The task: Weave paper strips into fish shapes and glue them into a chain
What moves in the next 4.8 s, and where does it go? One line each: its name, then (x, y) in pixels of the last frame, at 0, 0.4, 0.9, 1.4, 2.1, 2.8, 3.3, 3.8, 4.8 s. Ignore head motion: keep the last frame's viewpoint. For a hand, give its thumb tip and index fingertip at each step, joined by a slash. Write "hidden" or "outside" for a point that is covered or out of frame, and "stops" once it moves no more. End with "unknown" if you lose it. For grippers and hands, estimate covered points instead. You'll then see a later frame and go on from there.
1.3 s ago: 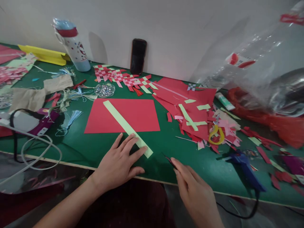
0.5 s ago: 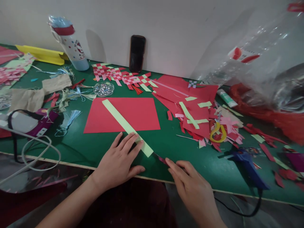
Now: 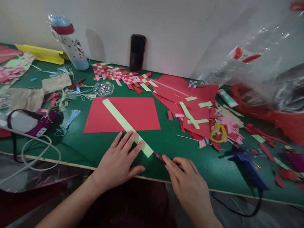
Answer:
light green paper strip: hidden hidden hidden (128, 127) (129, 130) (129, 129) (132, 132) stops
purple craft knife: (162, 158) (162, 157) (162, 157) (161, 155) (161, 156) (160, 154) (160, 154) (160, 153) (159, 152)
right hand: (169, 166)/(163, 155) (170, 164)/(163, 154) (171, 163)/(164, 155) (172, 160)/(163, 153) (169, 160)/(162, 153) (168, 158)/(162, 151) (167, 159)/(160, 151) (167, 158)/(161, 151) (166, 155)/(160, 148)

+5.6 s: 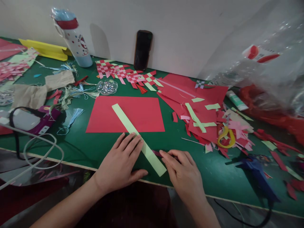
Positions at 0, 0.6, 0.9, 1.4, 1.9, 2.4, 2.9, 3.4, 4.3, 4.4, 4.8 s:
light green paper strip: (138, 137) (137, 138) (138, 138) (138, 138) (139, 142) (140, 142) (139, 143) (140, 143) (141, 146) (142, 146) (143, 149)

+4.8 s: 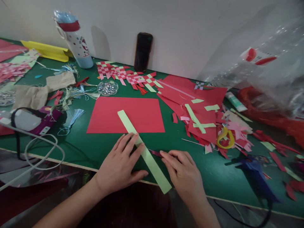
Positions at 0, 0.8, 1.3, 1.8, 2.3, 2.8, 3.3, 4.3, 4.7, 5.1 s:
light green paper strip: (143, 149) (144, 151) (144, 151) (145, 154) (145, 154) (145, 153) (146, 154) (150, 161) stops
right hand: (165, 158)/(160, 151) (164, 158)/(160, 150) (163, 157)/(159, 150) (164, 159)/(159, 153) (163, 158)/(159, 151) (163, 157)/(158, 150) (163, 156)/(158, 149) (166, 165)/(162, 157) stops

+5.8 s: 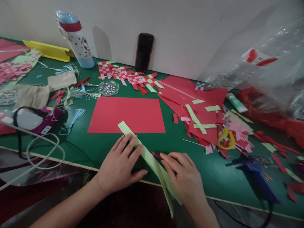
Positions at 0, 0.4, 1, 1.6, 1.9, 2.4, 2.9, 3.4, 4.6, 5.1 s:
light green paper strip: (150, 160) (150, 159) (150, 161) (151, 166) (151, 166) (151, 166) (150, 165) (150, 166) (148, 169) (149, 170)
right hand: (165, 160)/(160, 154) (165, 158)/(160, 151) (162, 159)/(158, 152) (162, 160)/(157, 153) (164, 160)/(159, 152) (162, 160)/(158, 152) (163, 157)/(160, 151) (171, 163)/(166, 155) (162, 164)/(157, 157) (162, 164)/(158, 156)

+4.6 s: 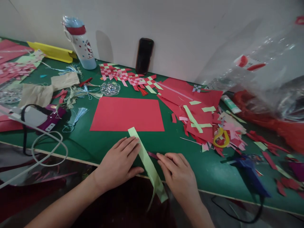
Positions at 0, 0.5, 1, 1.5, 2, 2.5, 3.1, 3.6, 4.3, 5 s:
purple craft knife: (155, 157) (157, 157) (157, 156) (154, 153) (156, 155) (155, 153) (154, 151) (154, 155) (155, 153) (152, 149)
right hand: (162, 161)/(157, 154) (162, 160)/(158, 153) (161, 158)/(157, 151) (159, 156)/(155, 150) (160, 157)/(157, 150) (159, 155)/(155, 149) (157, 153)/(154, 147) (158, 156)/(154, 150) (159, 154)/(155, 148) (156, 151)/(152, 145)

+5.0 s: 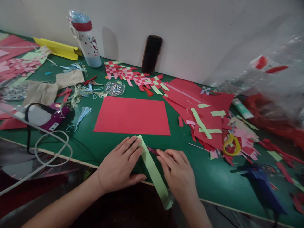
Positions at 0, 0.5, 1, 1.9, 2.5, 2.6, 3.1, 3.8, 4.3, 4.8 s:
light green paper strip: (153, 171) (154, 172) (154, 172) (153, 172) (153, 171) (153, 171) (154, 172) (156, 168) (165, 174) (189, 128)
purple craft knife: (156, 153) (157, 153) (156, 152) (155, 149) (153, 146) (153, 145) (174, 143) (174, 143) (174, 143) hidden
left hand: (144, 176)/(144, 149) (145, 176)/(145, 148) (144, 176)/(145, 149) (145, 177)/(145, 148) (144, 177)/(145, 148) (144, 177)/(145, 149) (144, 175)/(146, 149) (146, 154)/(152, 149) (152, 148)/(152, 151) (193, 108)/(185, 118)
right hand: (161, 157)/(157, 150) (162, 157)/(158, 150) (161, 156)/(158, 150) (158, 153)/(156, 146) (156, 149)/(154, 142) (158, 148)/(155, 142) (165, 160)/(166, 148) (161, 172)/(163, 172) (165, 171)/(164, 161) (189, 116)/(185, 126)

